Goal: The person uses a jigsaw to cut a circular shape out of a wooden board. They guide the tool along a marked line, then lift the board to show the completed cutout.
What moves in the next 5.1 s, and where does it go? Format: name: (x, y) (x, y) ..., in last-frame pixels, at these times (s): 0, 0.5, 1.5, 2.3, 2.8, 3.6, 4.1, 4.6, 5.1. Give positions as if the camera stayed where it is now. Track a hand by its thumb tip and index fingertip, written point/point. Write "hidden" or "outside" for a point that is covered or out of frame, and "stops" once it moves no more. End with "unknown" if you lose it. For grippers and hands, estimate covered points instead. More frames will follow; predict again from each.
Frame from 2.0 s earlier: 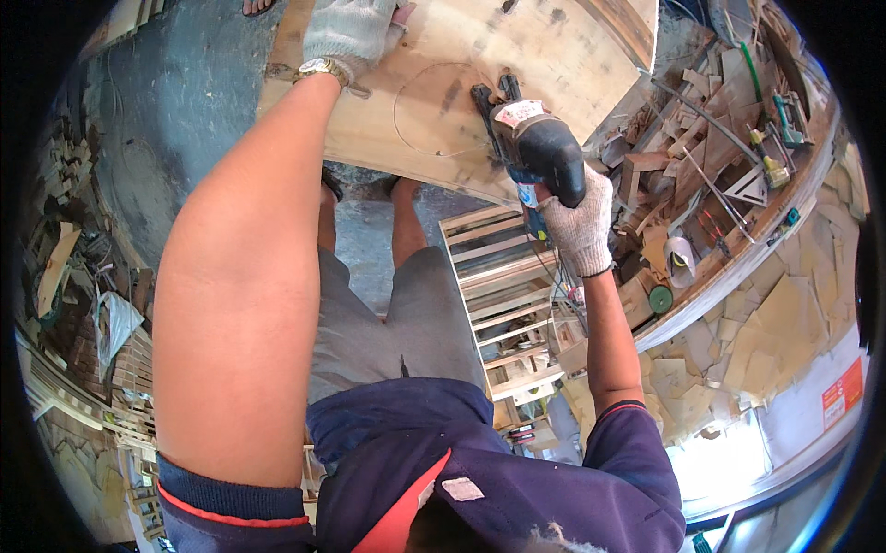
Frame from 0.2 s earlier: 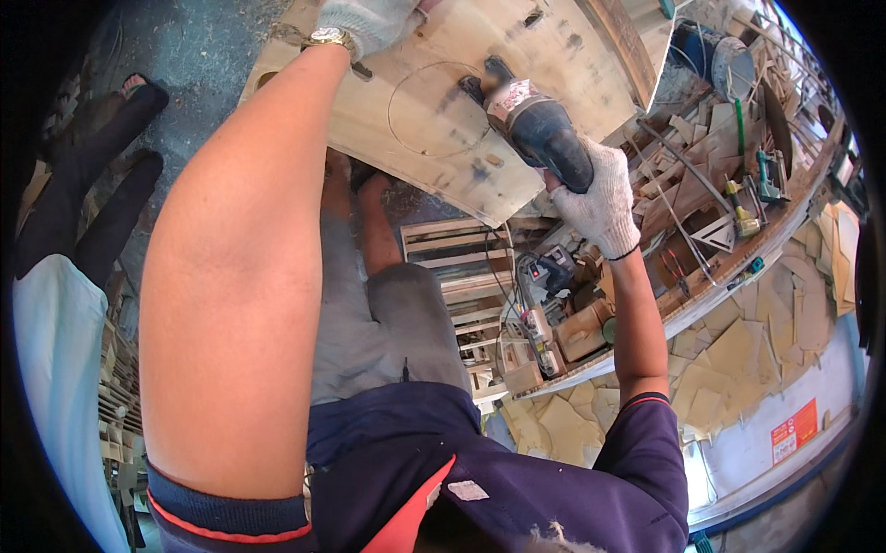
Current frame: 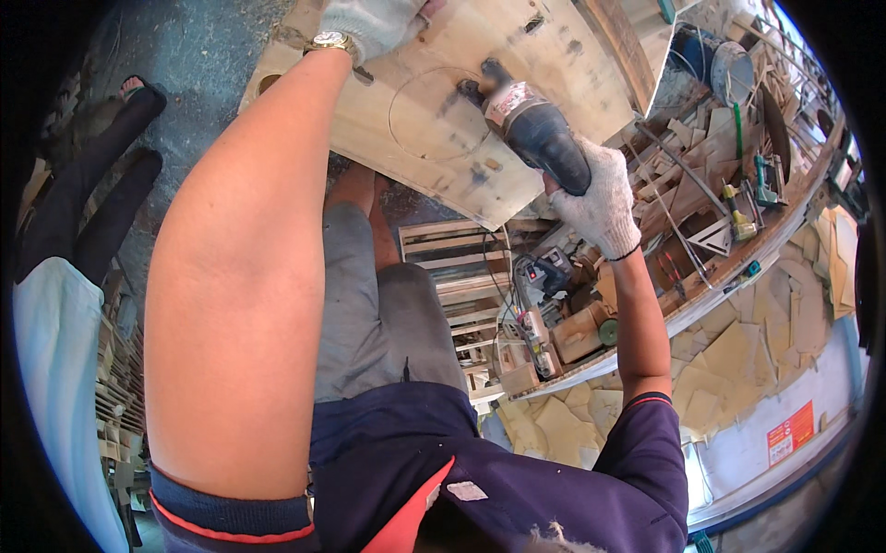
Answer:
black and blue jigsaw: (532, 130) (531, 108) (653, 292) (609, 366) (593, 360) (605, 366) stops
wooden box frame with plywood panels: (450, 100) (450, 100) (450, 100) (450, 100) (450, 100) (450, 100) (450, 100) (450, 100) (520, 38)
left hand: (422, 5)/outside (428, 7)/outside (328, 58)/(287, 43) (490, 93)/(485, 75) (505, 134)/(517, 120) (515, 274)/(526, 251) (354, 195)/(322, 157) (314, 125)/(346, 128) (345, 101)/(370, 79)
right hand: (550, 177)/(554, 154) (542, 184)/(547, 150) (571, 292)/(572, 273) (579, 407)/(582, 390) (568, 381)/(572, 375) (529, 242)/(513, 233) (750, 209)/(736, 197) (510, 321)/(519, 312) (480, 374)/(484, 373)

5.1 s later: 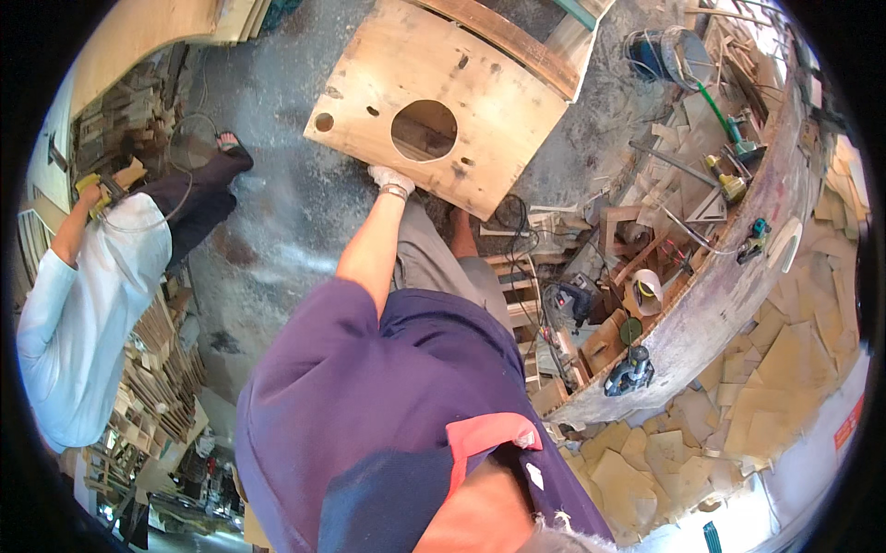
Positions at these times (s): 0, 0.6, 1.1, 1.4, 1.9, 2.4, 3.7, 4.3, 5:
wooden box frame with plywood panels: (457, 83) (546, 18) outside outside outside outside (506, 17) (458, 95) (426, 211)

